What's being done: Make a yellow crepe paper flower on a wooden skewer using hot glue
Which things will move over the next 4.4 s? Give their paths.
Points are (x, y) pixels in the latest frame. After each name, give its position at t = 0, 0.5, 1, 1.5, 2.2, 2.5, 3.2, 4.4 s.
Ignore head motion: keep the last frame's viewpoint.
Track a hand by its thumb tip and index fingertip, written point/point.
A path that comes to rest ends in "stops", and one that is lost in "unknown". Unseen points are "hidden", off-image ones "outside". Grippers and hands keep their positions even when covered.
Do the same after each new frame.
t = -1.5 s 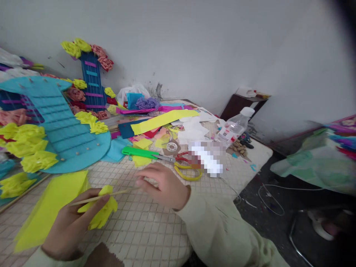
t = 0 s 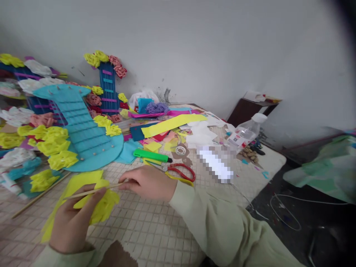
yellow crepe paper flower: (118, 202) (118, 199) (118, 206) (121, 211) (121, 209) (121, 209) (122, 210) (122, 214)
wooden skewer: (105, 189) (125, 190) (126, 190) (127, 194) (127, 194) (128, 193) (127, 194) (139, 190)
right hand: (120, 189)/(121, 188) (134, 186)/(135, 190) (134, 188)/(132, 190) (132, 192)/(127, 190) (132, 191)/(127, 190) (133, 191)/(130, 191) (127, 195)/(140, 198) (206, 173)/(201, 167)

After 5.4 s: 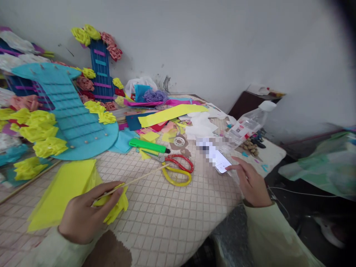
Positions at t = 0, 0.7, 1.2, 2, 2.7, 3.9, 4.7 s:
right hand: (237, 168)/(231, 159) (238, 168)/(233, 157) (234, 168)/(231, 155) (216, 147)/(212, 141) (212, 146)/(208, 137) (221, 147)/(217, 141) (219, 145)/(215, 138)

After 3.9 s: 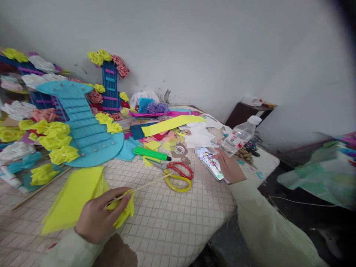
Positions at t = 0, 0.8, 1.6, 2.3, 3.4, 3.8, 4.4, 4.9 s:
yellow crepe paper flower: (123, 209) (124, 209) (124, 209) (118, 204) (118, 201) (119, 204) (117, 199) (117, 199)
wooden skewer: (142, 187) (142, 187) (142, 187) (134, 183) (126, 185) stops
left hand: (128, 194)/(130, 193) (129, 195)/(130, 193) (130, 196)/(130, 194) (122, 189)/(124, 187) (122, 190)/(124, 186) (122, 190)/(123, 182) (120, 188)/(119, 178) (121, 187)/(116, 176)
right hand: (218, 155)/(214, 149) (216, 154)/(213, 147) (213, 153)/(210, 145) (140, 180)/(138, 170) (125, 187)/(128, 187) (124, 186)/(126, 179) (124, 186)/(125, 182) (122, 186)/(124, 179)

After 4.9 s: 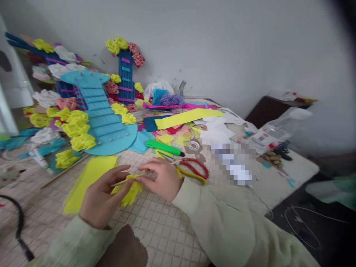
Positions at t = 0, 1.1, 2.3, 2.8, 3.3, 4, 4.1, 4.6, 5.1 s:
wooden skewer: (140, 176) (146, 176) (147, 177) stops
right hand: (135, 178)/(137, 170) (265, 175)/(257, 165) (236, 178)/(228, 173) (258, 174)/(250, 169) (259, 177)/(253, 172) (261, 177)/(253, 171) (257, 176)/(250, 170) (249, 167)/(242, 158) (253, 165)/(245, 158)

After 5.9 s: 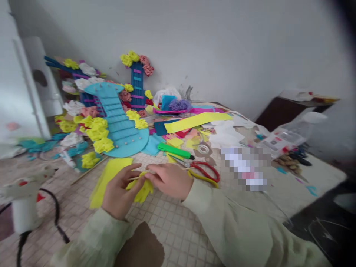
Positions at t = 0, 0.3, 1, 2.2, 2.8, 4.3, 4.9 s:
yellow crepe paper flower: (142, 188) (145, 189) (147, 191) (147, 186) (145, 189) (146, 184) (150, 185)
wooden skewer: (151, 172) (154, 177) (155, 184) (156, 181) (154, 183) (155, 179) (158, 185)
left hand: (146, 176)/(141, 165) (149, 180)/(145, 169) (152, 185)/(150, 170) (152, 181)/(149, 170) (149, 180)/(148, 181) (152, 181)/(148, 170) (155, 184)/(153, 173)
right hand: (146, 177)/(147, 174) (153, 178)/(150, 179) (155, 187)/(152, 187) (155, 183)/(155, 185) (156, 185)/(159, 190) (153, 182)/(153, 177) (154, 179)/(154, 181)

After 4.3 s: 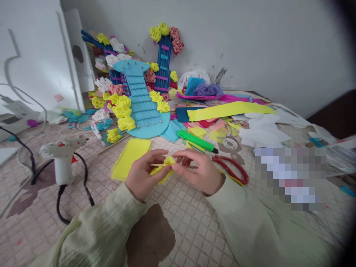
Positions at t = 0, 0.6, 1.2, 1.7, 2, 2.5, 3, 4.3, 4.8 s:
yellow crepe paper flower: (165, 168) (169, 170) (171, 173) (168, 172) (167, 170) (166, 168) (165, 170) (170, 168) (168, 167)
wooden skewer: (175, 165) (177, 172) (180, 174) (178, 166) (177, 165) (177, 167) (176, 169) (178, 172) (177, 171)
left hand: (171, 166)/(169, 154) (175, 170)/(173, 159) (176, 175)/(175, 160) (172, 169)/(169, 155) (171, 170)/(168, 155) (172, 168)/(168, 153) (170, 169)/(167, 153) (175, 173)/(173, 156) (173, 170)/(169, 154)
right hand: (173, 168)/(173, 162) (175, 165)/(174, 167) (174, 163)/(174, 166) (175, 167)/(178, 167) (176, 168)/(179, 167) (174, 169)/(176, 167) (174, 169)/(175, 165) (175, 169)/(172, 158) (183, 155)/(178, 153)

